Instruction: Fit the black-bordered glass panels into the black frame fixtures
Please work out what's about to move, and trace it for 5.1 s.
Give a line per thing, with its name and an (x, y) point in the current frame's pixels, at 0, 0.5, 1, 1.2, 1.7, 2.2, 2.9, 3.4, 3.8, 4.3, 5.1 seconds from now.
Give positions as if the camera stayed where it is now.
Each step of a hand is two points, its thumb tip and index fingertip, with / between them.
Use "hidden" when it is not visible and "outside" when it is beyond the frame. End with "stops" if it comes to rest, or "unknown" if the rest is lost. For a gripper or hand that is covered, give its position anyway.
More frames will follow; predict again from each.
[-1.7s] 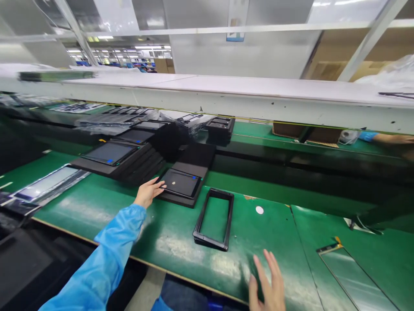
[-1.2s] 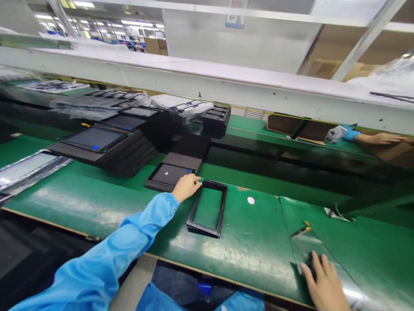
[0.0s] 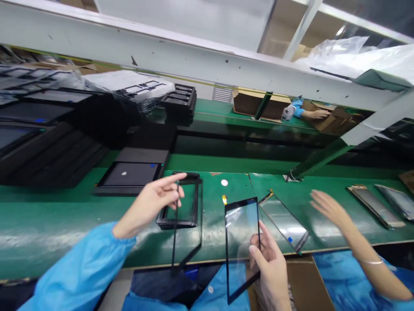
black-bordered glass panel: (243, 247) (224, 253) (221, 245) (216, 244) (214, 244) (213, 241) (211, 257) (210, 261) (206, 248) (209, 244) (208, 244)
black rectangular plastic frame: (188, 223) (214, 238) (213, 241) (213, 243) (214, 243) (213, 241) (209, 260) (210, 262) (208, 248) stops
left hand: (182, 192)/(186, 174) (198, 214)/(203, 199) (198, 219)/(200, 198) (198, 220)/(200, 203) (198, 218)/(199, 200) (197, 216)/(199, 200) (195, 233)/(199, 216) (196, 234)/(202, 215) (193, 226)/(197, 210) (187, 224)/(185, 210) (191, 226)/(191, 198)
right hand: (250, 242)/(257, 222) (235, 246)/(241, 224) (232, 243)/(243, 224) (229, 244)/(241, 224) (227, 245)/(239, 224) (226, 245)/(237, 224) (236, 213)/(231, 220) (226, 223)/(223, 220) (243, 225)/(232, 231) (249, 224)/(241, 232) (240, 230)/(237, 225)

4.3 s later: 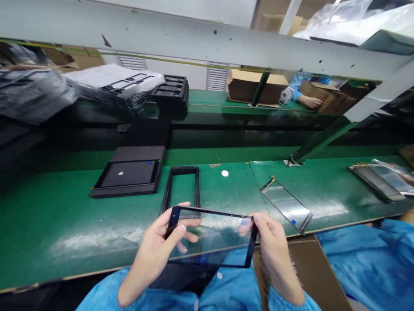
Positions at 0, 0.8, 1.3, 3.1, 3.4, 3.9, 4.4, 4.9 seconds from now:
black-bordered glass panel: (211, 238) (211, 238) (205, 251) (198, 263) (211, 242) (210, 236) (207, 244) (219, 223)
black rectangular plastic frame: (211, 238) (211, 238) (205, 251) (198, 263) (211, 242) (210, 236) (207, 244) (219, 223)
left hand: (188, 219)/(186, 205) (193, 220)/(191, 192) (211, 230)/(221, 227) (200, 251)/(212, 232) (190, 227)/(195, 211) (184, 219)/(185, 210) (192, 229)/(197, 223) (202, 227)/(208, 216)
right hand: (252, 212)/(245, 221) (244, 220)/(240, 214) (229, 228)/(226, 221) (207, 242)/(207, 251) (243, 211)/(236, 206) (246, 217)/(245, 209) (243, 216)/(235, 198) (227, 215)/(234, 200)

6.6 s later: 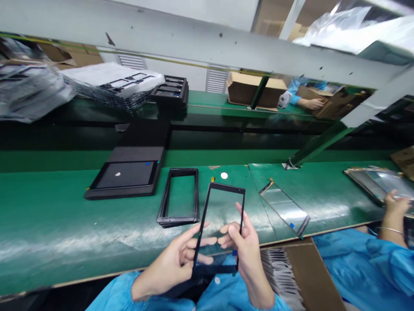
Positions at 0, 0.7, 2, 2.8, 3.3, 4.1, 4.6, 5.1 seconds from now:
black-bordered glass panel: (220, 229) (219, 227) (220, 241) (200, 262) (200, 256) (131, 149) (135, 150) (135, 150)
black rectangular plastic frame: (220, 229) (219, 227) (220, 241) (200, 262) (200, 256) (131, 149) (135, 150) (135, 150)
black-bordered glass panel: (285, 209) (285, 209) (285, 209) (285, 209) (285, 209) (285, 209) (266, 222) (262, 242)
black rectangular plastic frame: (179, 196) (179, 196) (179, 196) (179, 196) (179, 196) (179, 196) (176, 195) (202, 222)
left hand: (203, 266)/(207, 223) (199, 213)/(203, 198) (202, 223)/(210, 213) (191, 229)/(200, 223) (188, 227)/(193, 217) (123, 140)/(120, 137) (172, 161)/(170, 161) (189, 202)/(189, 186)
right hand: (228, 222)/(235, 205) (233, 223)/(239, 210) (220, 251)/(223, 237) (227, 225)/(224, 207) (222, 223)/(218, 214) (267, 221)/(265, 212) (256, 245)/(259, 225) (271, 240)/(282, 222)

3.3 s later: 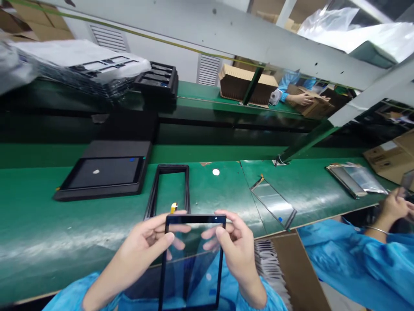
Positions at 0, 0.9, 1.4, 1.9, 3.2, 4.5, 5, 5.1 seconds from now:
black-bordered glass panel: (193, 263) (115, 145) (119, 145) stops
black rectangular plastic frame: (193, 263) (115, 145) (119, 145) stops
black-bordered glass panel: (274, 203) (274, 203) (258, 219) (255, 240) (210, 251) (205, 265) (204, 270) (204, 269)
black rectangular plastic frame: (169, 193) (169, 193) (166, 195) (195, 224) (207, 247) (204, 261) (203, 267) (203, 266)
left hand: (179, 230)/(185, 219) (103, 134)/(98, 131) (161, 159)/(159, 158) (180, 204)/(181, 185) (186, 223)/(188, 203) (185, 234)/(188, 214) (180, 236)/(184, 218) (178, 235)/(183, 218)
right hand: (216, 225)/(212, 214) (259, 218)/(257, 209) (248, 241)/(251, 222) (264, 238)/(274, 219) (221, 235)/(231, 211) (231, 214)/(225, 203) (227, 218)/(221, 216) (227, 217)/(222, 216)

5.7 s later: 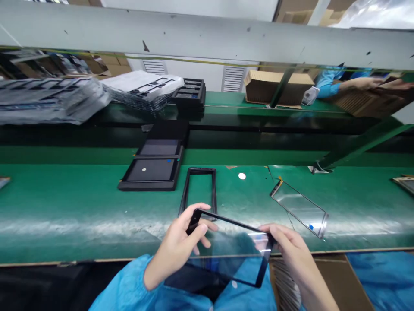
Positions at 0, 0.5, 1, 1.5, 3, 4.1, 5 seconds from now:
black-bordered glass panel: (226, 248) (229, 238) (227, 241) (222, 252) (241, 248) (207, 229) (164, 124)
black rectangular plastic frame: (226, 249) (229, 238) (227, 241) (222, 252) (241, 248) (207, 229) (164, 124)
left hand: (206, 222)/(206, 208) (206, 218)/(198, 210) (206, 222)/(207, 201) (224, 236)/(234, 231) (213, 231)/(212, 214) (213, 204)/(221, 188) (172, 127)/(169, 125)
right hand: (267, 221)/(257, 230) (266, 222)/(258, 236) (260, 230)/(255, 226) (248, 232)/(242, 228) (282, 219)/(267, 213) (242, 204)/(233, 192) (242, 190)/(236, 192)

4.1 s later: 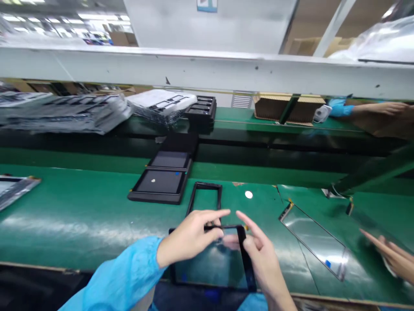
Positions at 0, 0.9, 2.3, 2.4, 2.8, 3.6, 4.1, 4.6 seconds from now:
black-bordered glass panel: (212, 257) (179, 134) (181, 146) stops
black rectangular plastic frame: (212, 257) (179, 134) (181, 146) stops
black-bordered glass panel: (314, 240) (314, 240) (258, 288) (254, 290) (257, 295) (253, 296) stops
black rectangular plastic frame: (204, 207) (204, 207) (241, 263) (241, 266) (246, 269) (241, 265) (241, 267) (246, 273)
left hand: (219, 226)/(228, 208) (184, 142)/(182, 140) (227, 233)/(230, 215) (225, 234)/(230, 218) (229, 239)/(234, 224) (226, 238)/(229, 222) (225, 241)/(228, 226) (226, 244)/(229, 227)
right hand: (250, 230)/(241, 214) (251, 212)/(244, 212) (266, 275)/(276, 248) (263, 276)/(272, 248) (266, 280)/(276, 250) (263, 282)/(274, 251) stops

